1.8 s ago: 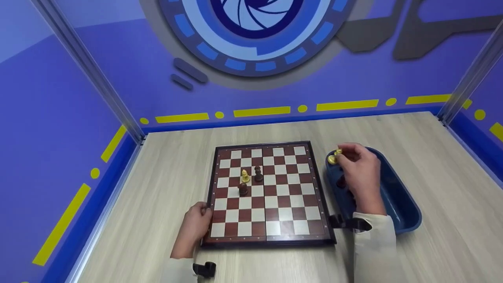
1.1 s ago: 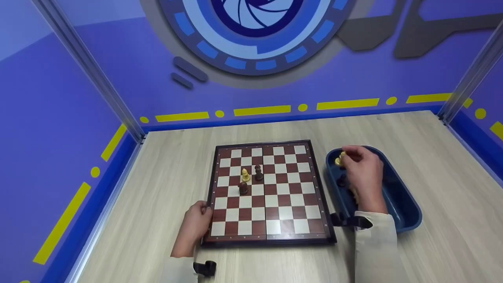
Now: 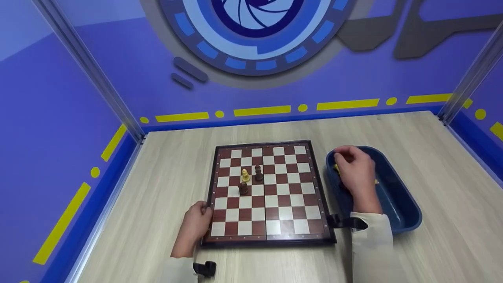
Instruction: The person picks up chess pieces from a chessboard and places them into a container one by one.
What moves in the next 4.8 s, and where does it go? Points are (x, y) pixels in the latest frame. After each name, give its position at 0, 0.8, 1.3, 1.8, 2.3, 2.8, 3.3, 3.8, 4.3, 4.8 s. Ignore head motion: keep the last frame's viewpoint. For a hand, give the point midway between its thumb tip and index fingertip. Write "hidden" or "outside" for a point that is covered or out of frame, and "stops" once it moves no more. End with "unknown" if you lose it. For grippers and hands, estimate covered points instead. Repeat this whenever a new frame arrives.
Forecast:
right hand: (338, 154) (318, 156) (306, 160) (297, 163) (287, 168) (275, 174) (263, 178) (251, 181) (243, 188) (242, 187)

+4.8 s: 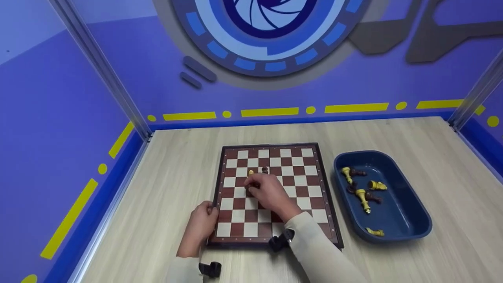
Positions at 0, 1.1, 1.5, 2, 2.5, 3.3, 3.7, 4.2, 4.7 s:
short dark brown chess piece: (249, 189) (265, 181) (276, 178) (292, 174) (308, 170) (331, 166) (344, 166) (348, 168) hidden
right hand: (249, 188) (267, 180) (279, 177) (296, 174) (312, 168) (338, 163) (350, 161) stops

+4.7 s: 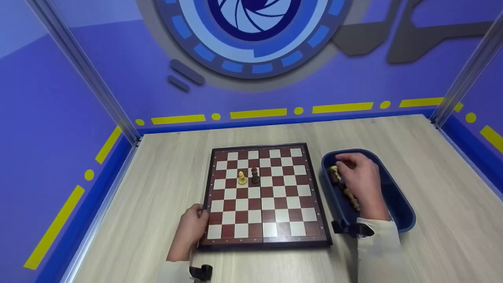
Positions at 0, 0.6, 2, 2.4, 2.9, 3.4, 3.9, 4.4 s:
right hand: (339, 162) (328, 164) (290, 164) (278, 167) (266, 173) (258, 174) stops

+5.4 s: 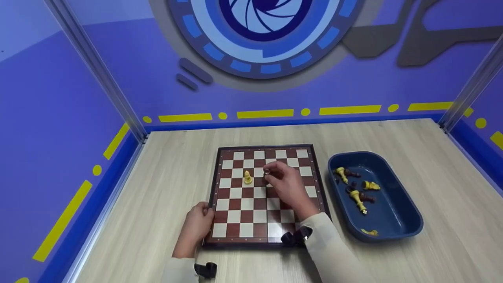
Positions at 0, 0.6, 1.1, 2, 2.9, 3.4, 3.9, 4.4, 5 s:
tall dark brown chess piece: (266, 176) (268, 181) (276, 178) (295, 168) (314, 164) (328, 162) (339, 161) (343, 167) hidden
right hand: (267, 175) (270, 180) (278, 176) (298, 166) (319, 161) (332, 158) (344, 158) (348, 161) (348, 161)

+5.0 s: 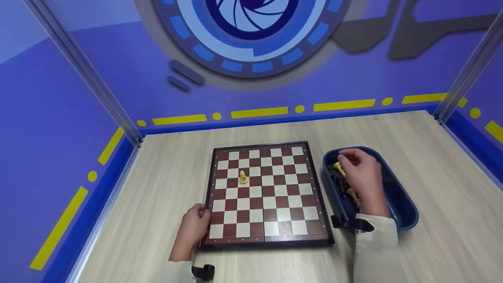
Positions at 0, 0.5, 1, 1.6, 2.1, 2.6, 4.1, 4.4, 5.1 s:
right hand: (342, 157) (335, 156) (326, 157) (312, 159) (297, 162) (280, 167) (246, 174) stops

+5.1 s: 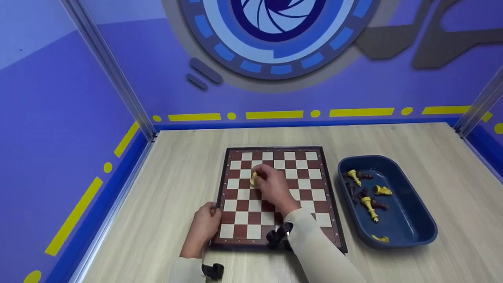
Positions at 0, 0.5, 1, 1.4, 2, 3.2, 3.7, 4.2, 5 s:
cream chess bishop: (254, 179) (256, 179) (263, 181) (269, 182) (279, 183) (310, 173) (326, 169) (342, 169) (356, 173)
right hand: (257, 177) (258, 177) (263, 179) (270, 179) (282, 181) (314, 171) (332, 167) (346, 166) (361, 170)

